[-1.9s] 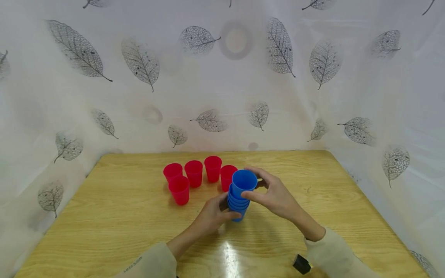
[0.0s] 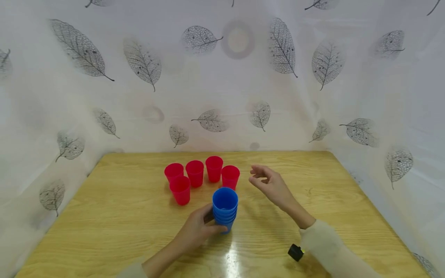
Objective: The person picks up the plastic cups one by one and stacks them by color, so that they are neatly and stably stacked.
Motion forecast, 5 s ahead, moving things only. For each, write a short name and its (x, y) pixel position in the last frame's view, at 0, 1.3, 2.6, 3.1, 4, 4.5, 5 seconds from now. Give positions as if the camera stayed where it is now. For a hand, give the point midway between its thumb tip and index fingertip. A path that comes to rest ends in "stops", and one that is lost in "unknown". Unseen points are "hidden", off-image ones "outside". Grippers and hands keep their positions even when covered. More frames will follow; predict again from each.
stack of blue cups: (225, 217) (147, 212) (140, 185) stops
blue plastic cup: (225, 200) (141, 197) (134, 170) stops
left hand: (227, 215) (149, 212) (140, 186) (132, 202) (168, 193) (176, 188) (179, 187)
right hand: (250, 173) (242, 178) (228, 177) (228, 177) (228, 179) (229, 181) (230, 183)

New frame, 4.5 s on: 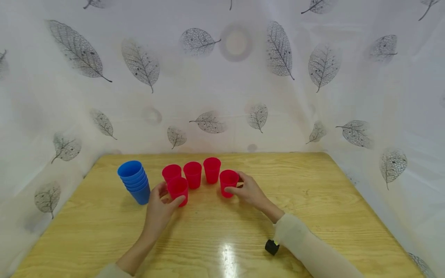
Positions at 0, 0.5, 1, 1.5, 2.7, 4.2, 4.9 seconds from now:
red plastic cup: (178, 192) (178, 191) (183, 196) (197, 211) (217, 219) stops
red plastic cup: (229, 183) (229, 185) (230, 188) (232, 191) (241, 198) (231, 187) (222, 197)
left hand: (174, 189) (177, 188) (182, 193) (198, 207) (219, 215) stops
right hand: (227, 182) (228, 185) (228, 186) (229, 191) (239, 198) (229, 185) (220, 195)

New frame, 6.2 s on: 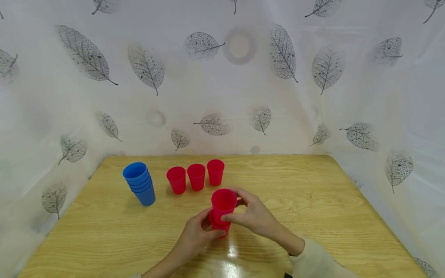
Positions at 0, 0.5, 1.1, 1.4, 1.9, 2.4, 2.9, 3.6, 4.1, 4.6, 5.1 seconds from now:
red plastic cup: (220, 226) (220, 227) (221, 227) (221, 227) (221, 227) (223, 227) (227, 227) (230, 225) (236, 223) (242, 219) (243, 219)
red plastic cup: (224, 206) (223, 209) (221, 215) (221, 215) (221, 215) (223, 215) (227, 215) (231, 214) (238, 212) (243, 209) (245, 208)
left hand: (224, 219) (224, 219) (224, 220) (224, 220) (224, 220) (223, 220) (223, 220) (177, 194) (170, 186) (172, 180) (174, 176)
right hand: (221, 204) (222, 206) (228, 204) (231, 202) (230, 211) (225, 219) (224, 221) (228, 221) (234, 220) (239, 215) (241, 216)

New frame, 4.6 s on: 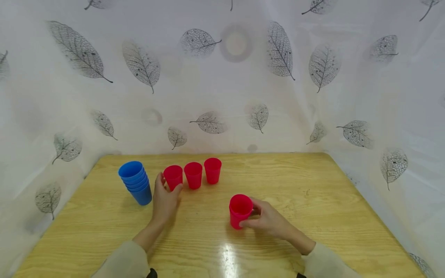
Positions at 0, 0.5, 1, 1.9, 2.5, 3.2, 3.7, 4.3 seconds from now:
red plastic cup: (173, 178) (173, 177) (172, 180) (197, 191) (216, 188) (234, 190) (241, 192) (243, 200)
left hand: (169, 178) (171, 174) (170, 176) (198, 186) (217, 182) (235, 185) (242, 187) (245, 195)

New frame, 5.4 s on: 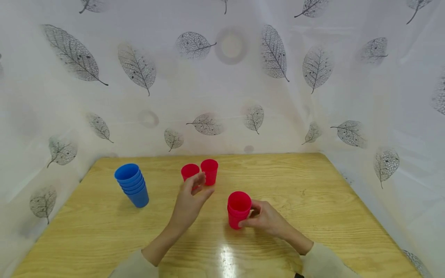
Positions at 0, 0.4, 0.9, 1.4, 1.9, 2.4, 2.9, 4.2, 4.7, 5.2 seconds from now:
red plastic cup: (190, 171) (190, 171) (190, 171) (190, 177) (189, 176) (187, 178) (191, 181) (232, 182) (238, 191) (238, 196)
left hand: (209, 182) (183, 175) (183, 173) (187, 172) (188, 171) (187, 173) (191, 176) (235, 179) (240, 188) (241, 193)

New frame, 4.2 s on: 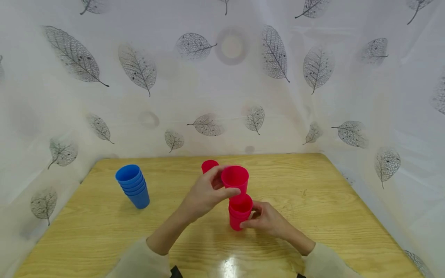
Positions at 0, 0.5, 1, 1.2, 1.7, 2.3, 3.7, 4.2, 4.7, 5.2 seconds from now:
red plastic cup: (235, 183) (240, 192) (240, 197) (241, 200) stops
red plastic cup: (209, 166) (209, 166) (209, 166) (209, 166) (209, 166) (209, 166) (210, 172) (210, 172) (210, 174) (219, 176)
left hand: (236, 179) (241, 189) (242, 194) (241, 195) (219, 182) (197, 170) (211, 168) (211, 169) (212, 169) (220, 174)

